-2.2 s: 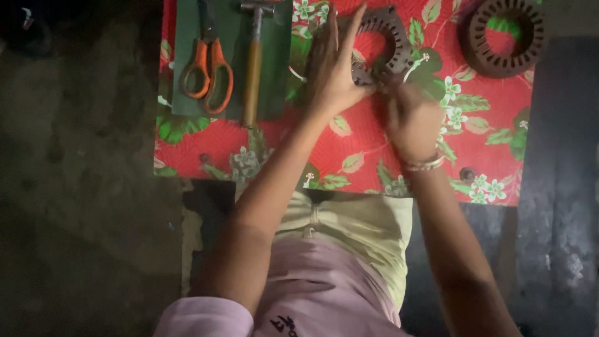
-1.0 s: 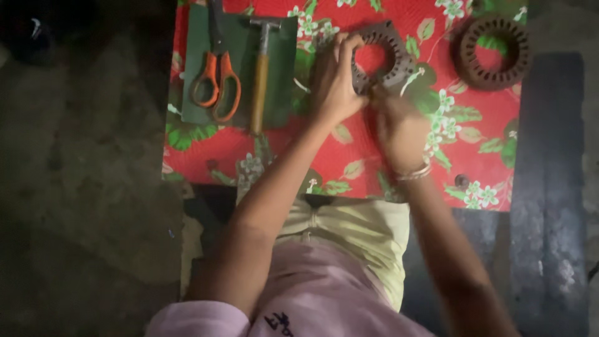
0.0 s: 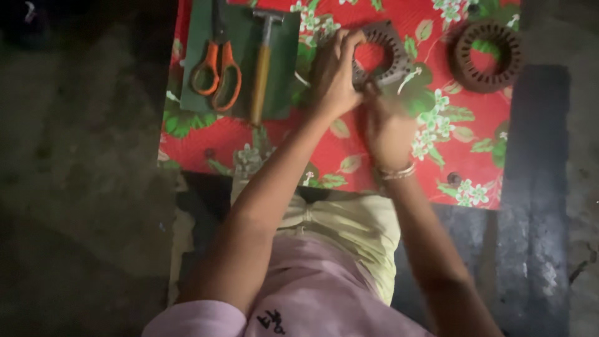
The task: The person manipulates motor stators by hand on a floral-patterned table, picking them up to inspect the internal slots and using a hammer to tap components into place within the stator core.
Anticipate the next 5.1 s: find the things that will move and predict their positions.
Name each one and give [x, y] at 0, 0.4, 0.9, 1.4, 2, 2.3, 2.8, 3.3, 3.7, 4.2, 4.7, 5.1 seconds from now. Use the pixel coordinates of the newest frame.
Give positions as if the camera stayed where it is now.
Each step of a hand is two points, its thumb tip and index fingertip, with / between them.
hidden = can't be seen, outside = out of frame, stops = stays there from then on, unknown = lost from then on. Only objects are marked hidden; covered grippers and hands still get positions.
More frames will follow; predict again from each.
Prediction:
square metal stator core: [371, 56] [375, 57] [372, 42] [367, 55] [380, 43] [376, 46] [374, 45] [374, 47] [373, 44] [374, 47] [376, 48] [372, 42]
small brown sandpaper piece: [371, 88] [447, 74] [416, 85] [424, 66] [409, 66] [409, 76] [392, 70] [406, 61] [397, 71] [397, 75] [402, 82] [481, 58]
left hand: [374, 83]/[361, 33] [378, 96]/[371, 45] [404, 79]/[383, 37] [401, 87]/[386, 46] [384, 88]/[387, 58] [382, 87]/[384, 62] [379, 82]/[381, 63] [381, 86]/[377, 69] [375, 83]/[380, 48] [381, 87]/[375, 21] [383, 84]/[374, 20] [383, 87]/[377, 52]
right hand: [385, 102]/[386, 90] [444, 86]/[444, 72] [421, 97]/[419, 82] [429, 77]/[427, 62] [407, 85]/[409, 69] [408, 83]/[408, 68] [400, 83]/[401, 70] [401, 84]/[403, 76] [390, 78]/[389, 73] [397, 85]/[397, 75] [401, 87]/[402, 74] [477, 67]/[478, 53]

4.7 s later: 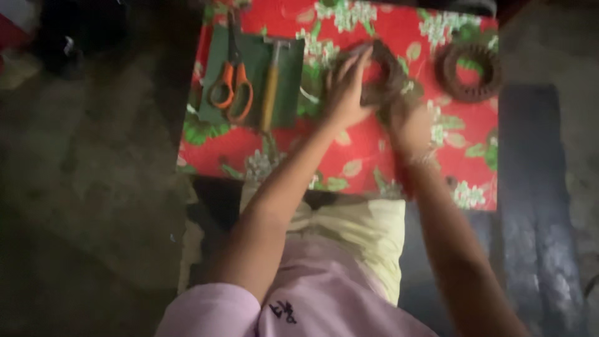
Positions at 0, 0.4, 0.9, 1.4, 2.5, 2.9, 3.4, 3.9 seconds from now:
square metal stator core: [372, 72] [368, 68] [366, 69] [382, 87] [374, 90] stops
small brown sandpaper piece: [397, 100] [466, 78] [457, 81] [425, 85] [385, 111] [372, 118] [389, 114] [402, 107]
left hand: [381, 104]/[368, 49] [380, 107]/[373, 76] [393, 96]/[380, 75] [354, 98]/[368, 100] [368, 125]/[355, 71] [370, 123]/[355, 69] [372, 126]/[355, 74] [371, 127]/[355, 76]
right hand: [396, 105]/[397, 93] [464, 85]/[463, 73] [454, 89]/[453, 75] [433, 98]/[432, 86] [386, 125]/[384, 114] [381, 134]/[380, 128] [385, 126]/[389, 115] [405, 123]/[402, 105]

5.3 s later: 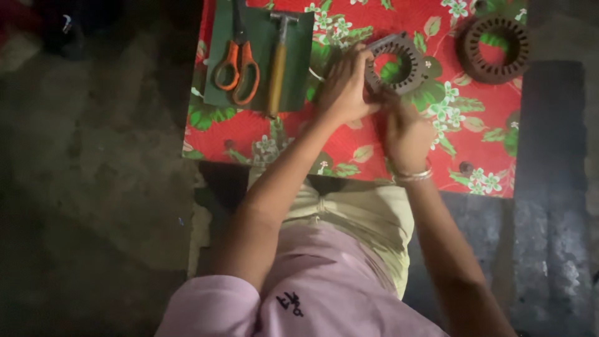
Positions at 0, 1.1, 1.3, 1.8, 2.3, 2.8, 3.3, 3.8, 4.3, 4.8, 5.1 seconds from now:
small brown sandpaper piece: [388, 95] [399, 95] [401, 98] [422, 82] [398, 95] [404, 91] [417, 83] [391, 98] [428, 85] [381, 97] [390, 91]
right hand: [393, 108]/[389, 98] [400, 108]/[402, 99] [400, 112]/[400, 101] [418, 94]/[418, 79] [399, 104]/[398, 91] [399, 103]/[402, 82] [410, 103]/[412, 87] [392, 111]/[389, 98] [419, 100]/[423, 86] [393, 110]/[394, 95] [395, 114]/[389, 97]

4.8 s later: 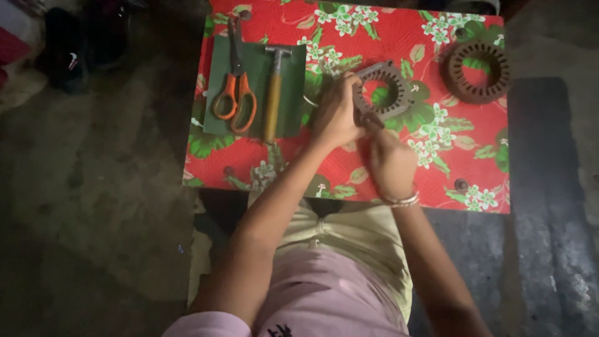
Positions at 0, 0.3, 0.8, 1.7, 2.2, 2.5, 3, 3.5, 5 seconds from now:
square metal stator core: [380, 92] [383, 91] [382, 92] [384, 90] [386, 92] [380, 76] [364, 54] [353, 24] [398, 13]
round slotted stator core: [477, 71] [477, 71] [477, 71] [477, 71] [477, 71] [491, 67] [479, 69] [448, 87] [367, 131]
small brown sandpaper piece: [372, 121] [380, 115] [404, 100] [391, 113] [411, 96] hidden hidden hidden [355, 141]
left hand: [382, 126]/[360, 79] [378, 130]/[362, 78] [375, 127]/[363, 78] [377, 125]/[363, 77] [381, 128]/[366, 78] [383, 114]/[360, 72] [378, 87]/[344, 44] [368, 55]/[335, 15] [384, 9]/[360, 4]
right hand: [384, 132]/[384, 119] [386, 137]/[379, 121] [401, 111]/[399, 101] [393, 123]/[389, 109] [417, 113]/[415, 98] [461, 97]/[462, 78] [474, 82]/[474, 62] [441, 111]/[435, 97] [373, 159]/[361, 146]

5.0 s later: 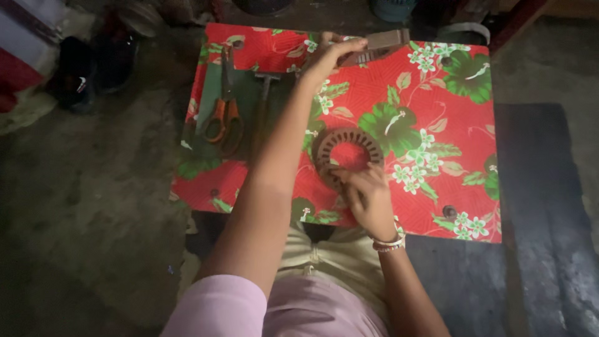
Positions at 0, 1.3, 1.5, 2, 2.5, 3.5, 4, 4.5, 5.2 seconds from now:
square metal stator core: [376, 47] [373, 31] [373, 31] [378, 42] [382, 79] [408, 85] [462, 91] [459, 86] [440, 95]
round slotted stator core: [349, 158] [354, 160] [355, 161] [358, 161] [361, 165] [365, 165] [356, 147] [354, 149] [346, 161]
small brown sandpaper piece: [332, 168] [337, 170] [338, 170] [335, 167] [343, 170] [346, 166] [345, 159] [344, 154] [361, 151]
left hand: [361, 44]/[341, 39] [358, 9]/[332, 35] [356, 6]/[330, 33] [363, 39]/[332, 25] [369, 107]/[374, 58] [410, 117]/[413, 60] [465, 122]/[473, 67] [459, 119]/[467, 67] [354, 197]/[343, 123]
right hand: [351, 186]/[338, 173] [353, 189]/[345, 179] [351, 187]/[346, 178] [355, 184]/[343, 171] [357, 186]/[345, 172] [358, 181]/[352, 168] [354, 186]/[356, 170] [358, 186]/[357, 170] [377, 156]/[376, 151]

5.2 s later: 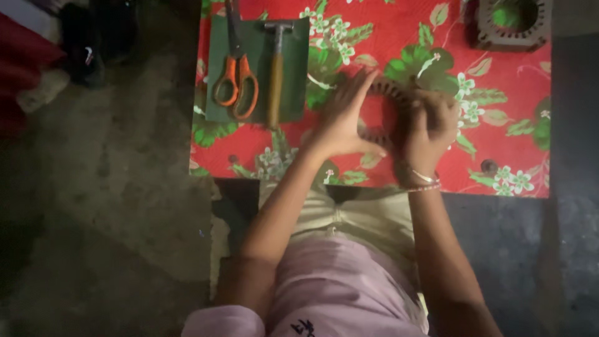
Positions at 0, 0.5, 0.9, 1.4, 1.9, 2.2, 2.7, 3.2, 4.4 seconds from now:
round slotted stator core: [379, 114] [373, 73] stops
small brown sandpaper piece: [393, 100] [410, 96] [403, 104] [407, 104] [402, 102] [401, 99] [411, 82] [387, 98] [413, 76]
left hand: [384, 153]/[374, 67] [382, 111]/[363, 43] [382, 113]/[374, 73] [383, 117]/[374, 77] [381, 116]/[375, 74] [384, 115]/[368, 54] [387, 117]/[366, 47] [383, 112]/[366, 47] [390, 115]/[369, 49]
right hand: [414, 105]/[412, 99] [408, 104]/[410, 92] [401, 116]/[400, 111] [405, 113]/[402, 106] [403, 114]/[401, 111] [409, 112]/[405, 104] [414, 96]/[410, 88] [395, 103]/[395, 97] [415, 88]/[416, 75]

